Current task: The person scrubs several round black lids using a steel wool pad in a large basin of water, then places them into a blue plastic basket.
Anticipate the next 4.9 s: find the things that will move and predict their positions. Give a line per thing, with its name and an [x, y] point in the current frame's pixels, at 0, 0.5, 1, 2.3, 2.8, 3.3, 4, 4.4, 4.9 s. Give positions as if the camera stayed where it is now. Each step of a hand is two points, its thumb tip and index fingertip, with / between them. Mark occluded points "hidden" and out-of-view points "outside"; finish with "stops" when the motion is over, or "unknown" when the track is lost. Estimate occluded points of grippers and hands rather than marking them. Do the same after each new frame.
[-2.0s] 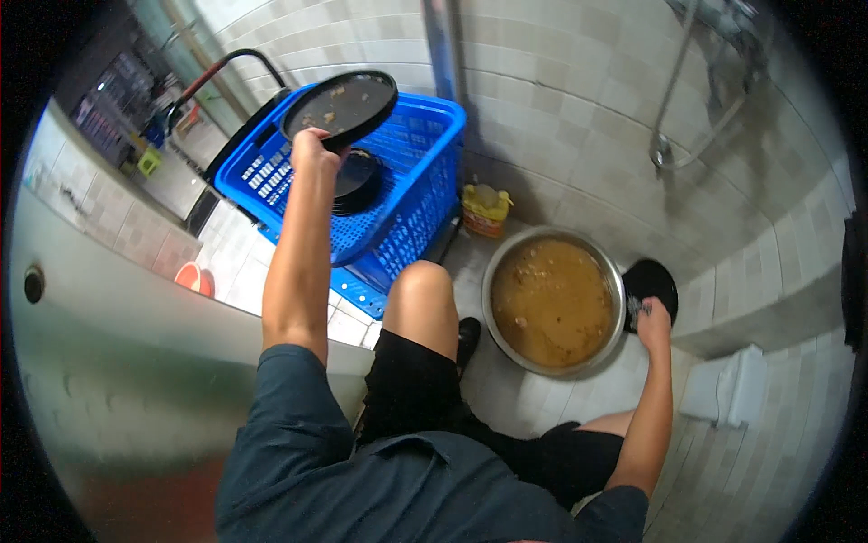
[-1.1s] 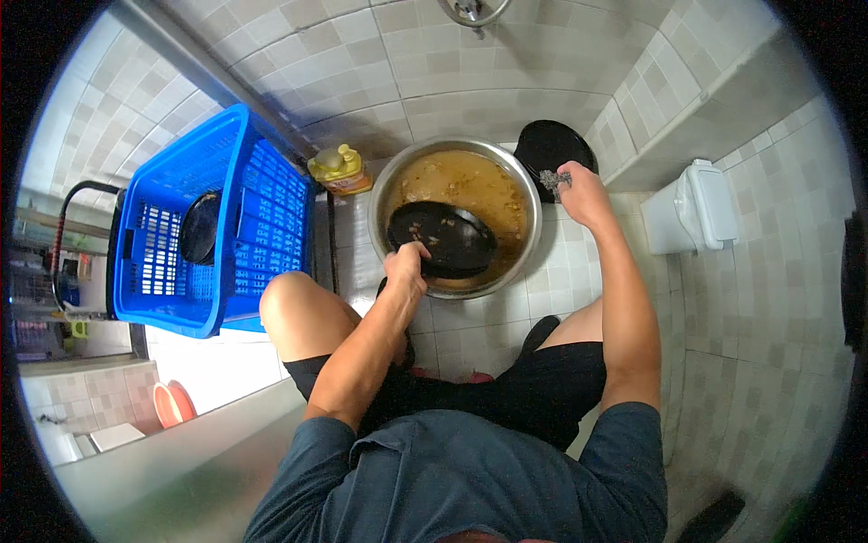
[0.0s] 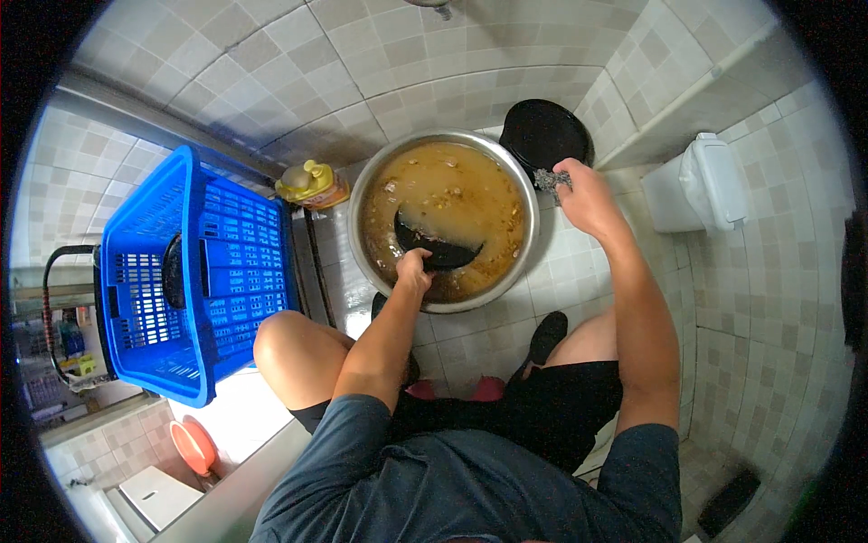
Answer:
round black plate: [174, 270] [174, 270] [174, 270] [193, 268] [187, 275] [176, 271] [187, 162] [412, 216] [414, 227]
steel wool pad: [549, 181] [547, 180] [523, 177] [537, 198] [528, 201] [543, 198] [533, 174] [567, 188] [562, 193]
left hand: [426, 251]/[421, 252] [411, 226]/[415, 229] [307, 153]/[305, 148] [194, 296]/[195, 297] [190, 298]/[193, 300] [170, 302]/[173, 303] [158, 223]/[162, 211] [381, 222]/[372, 222] [397, 234]/[382, 227]
right hand: [561, 184]/[560, 170] [559, 185]/[558, 171] [536, 180]/[534, 166] [544, 200]/[539, 190] [538, 197]/[536, 190] [547, 195]/[544, 183] [553, 180]/[548, 162] [581, 193]/[579, 176] [574, 199]/[573, 182]

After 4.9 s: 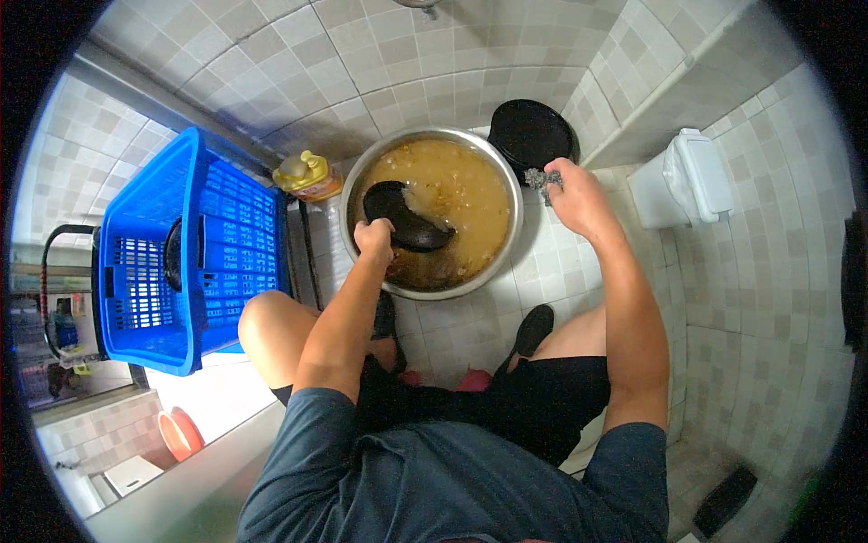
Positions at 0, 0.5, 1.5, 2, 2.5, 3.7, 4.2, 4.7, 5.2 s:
round black plate: [174, 254] [174, 254] [174, 254] [174, 254] [188, 250] [185, 261] [175, 256] [96, 239] [321, 158]
steel wool pad: [541, 179] [537, 182] [524, 172] [508, 178] [537, 188] [522, 192] [521, 195] [496, 160] [521, 160]
left hand: [387, 224]/[373, 219] [404, 229]/[399, 233] [366, 186]/[363, 184] [140, 193]/[145, 194] [182, 270]/[189, 266] [186, 287]/[189, 287] [164, 286]/[165, 289] [107, 264]/[107, 261] [250, 179]/[257, 171]
right hand: [553, 184]/[552, 169] [548, 187]/[546, 172] [536, 177]/[534, 163] [519, 177]/[515, 164] [544, 189]/[542, 178] [527, 194]/[526, 185] [530, 196]/[528, 184] [516, 161]/[510, 155] [539, 163]/[535, 157]

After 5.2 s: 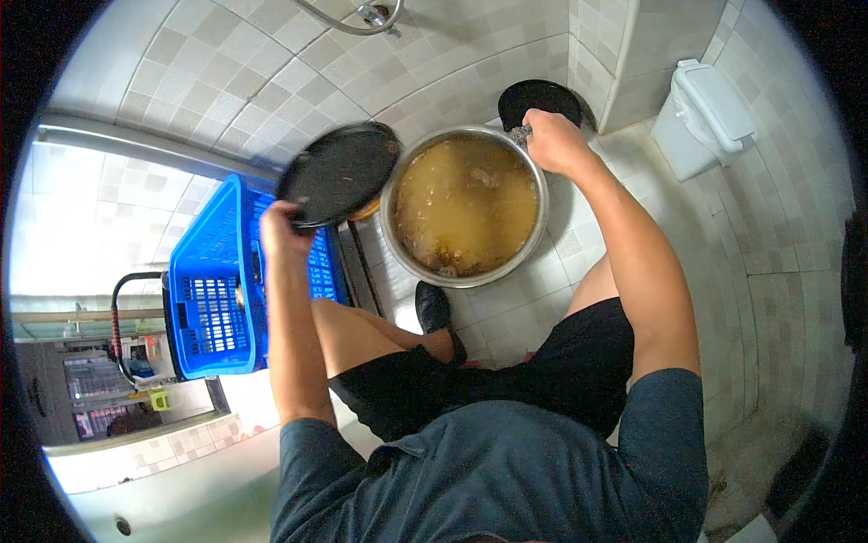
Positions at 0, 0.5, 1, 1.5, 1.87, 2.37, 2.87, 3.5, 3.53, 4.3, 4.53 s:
round black plate: [339, 174] [449, 198] [459, 202] [472, 188] stops
round black plate with food scraps: [240, 295] [240, 295] [240, 295] [240, 295] [240, 295] [240, 295] [259, 282] [263, 281] [265, 277] [251, 303] [214, 295]
steel wool pad: [519, 134] [545, 136] [534, 139] [531, 140] [517, 143] [535, 161] [548, 163] [534, 160] [538, 156] [535, 165] [520, 165]
left hand: [290, 204]/[295, 196] [425, 209]/[424, 210] [438, 224]/[439, 224] [403, 184]/[402, 187] [286, 164]/[291, 160] [216, 281]/[221, 279] [265, 299]/[268, 298] [275, 302]/[274, 301] [277, 300]/[275, 300] [248, 304]/[251, 305] [212, 309]/[217, 311]
right hand: [536, 133]/[533, 128] [557, 137]/[555, 128] [547, 140]/[545, 131] [541, 141]/[540, 132] [527, 140]/[521, 129] [539, 160]/[537, 151] [552, 160]/[553, 152] [537, 161]/[536, 154] [539, 159]/[538, 152] [543, 168]/[541, 158] [532, 160]/[529, 149]

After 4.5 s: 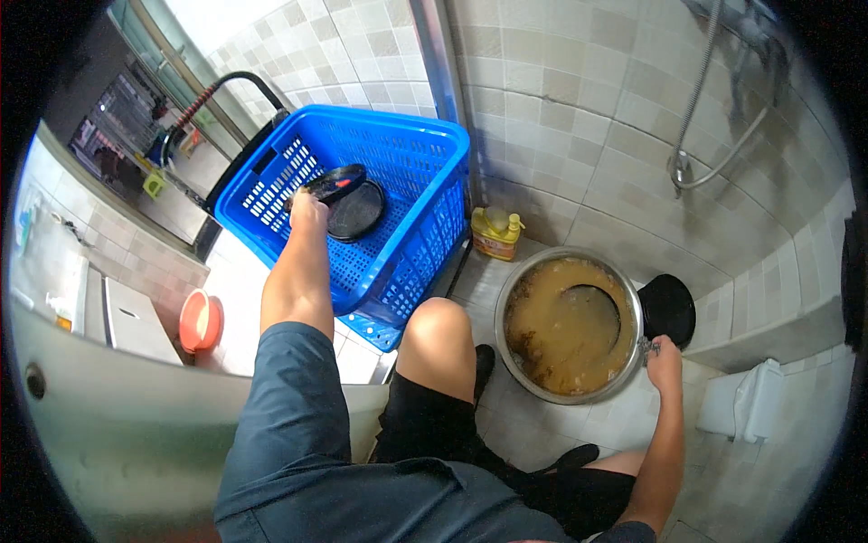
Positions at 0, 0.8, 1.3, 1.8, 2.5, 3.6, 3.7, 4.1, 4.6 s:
round black plate with food scraps: [334, 185] [570, 253] [574, 328] [588, 324] stops
stack of round black plates: [354, 212] [354, 212] [354, 212] [354, 212] [354, 212] [358, 214] [359, 214] [367, 217] [371, 217]
steel wool pad: [648, 348] [674, 344] [682, 362] [679, 363] [671, 350] [645, 361] [643, 357] [643, 353] [648, 359]
left hand: [315, 190]/[316, 195] [525, 263]/[527, 251] [545, 333]/[542, 328] [561, 321]/[565, 322] [579, 230]/[581, 233] [349, 231]/[350, 231] [344, 233]/[345, 233] [352, 241]/[352, 243] [358, 242]/[357, 245]
right hand: [658, 353]/[662, 344] [680, 353]/[685, 340] [686, 369]/[692, 358] [684, 370]/[689, 361] [673, 355]/[677, 345] [654, 367]/[656, 359] [649, 362]/[650, 355] [648, 356]/[649, 350] [652, 362]/[654, 353]

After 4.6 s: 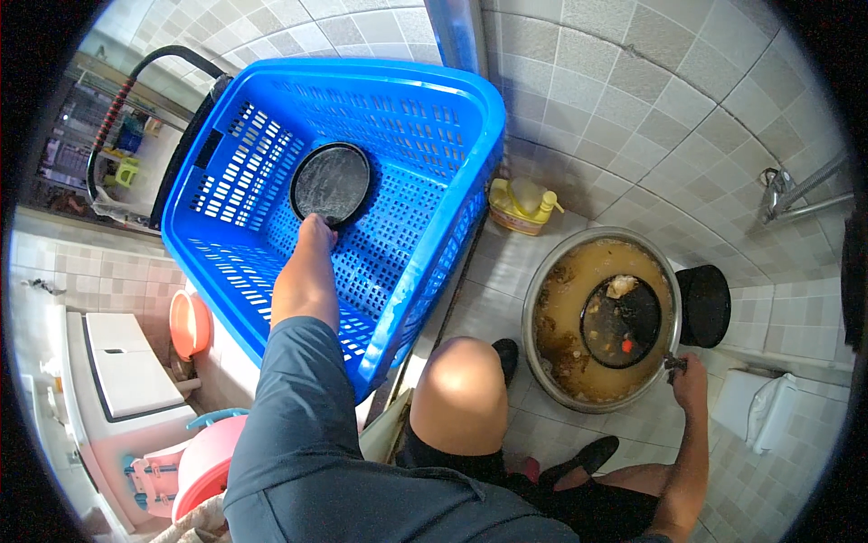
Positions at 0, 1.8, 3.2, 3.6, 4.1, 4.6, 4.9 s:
stack of round black plates: [331, 186] [292, 175] [580, 238] [583, 248] [579, 257] [572, 263] [581, 261]
steel wool pad: [674, 365] [677, 355] [707, 382] stops
left hand: [319, 220]/[319, 223] [279, 188]/[277, 187] [560, 223]/[554, 214] [574, 218]/[564, 204] [580, 234]/[577, 219] [580, 247]/[576, 233] [596, 242]/[596, 223]
right hand: [678, 370]/[681, 359] [685, 362]/[686, 352] [713, 389]/[717, 379] stops

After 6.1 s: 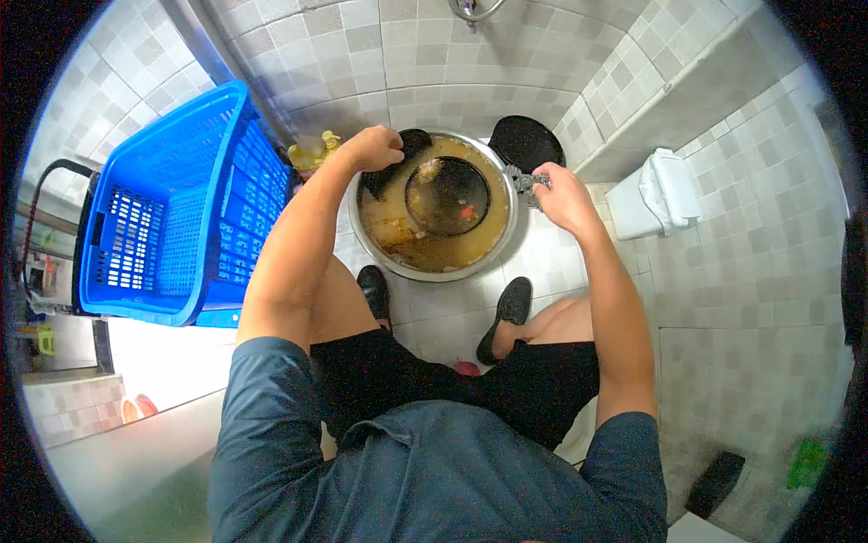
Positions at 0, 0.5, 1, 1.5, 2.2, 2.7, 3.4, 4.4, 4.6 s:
steel wool pad: [528, 182] [479, 149] [488, 200] [486, 204] [476, 201] [480, 197] [435, 178] [463, 205] [473, 190]
left hand: [397, 158]/[395, 150] [378, 182]/[375, 176] [420, 232]/[421, 235] [430, 230]/[424, 234] [419, 227]/[410, 223] [419, 230]/[411, 228] [426, 229]/[417, 230] [427, 229]/[417, 228] [423, 222]/[416, 225]
right hand: [535, 183]/[538, 172] [493, 151]/[494, 140] [503, 198]/[502, 190] [495, 205]/[494, 196] [487, 201]/[484, 190] [483, 196]/[482, 187] [440, 185]/[432, 181] [474, 204]/[468, 198] [481, 190]/[479, 182]

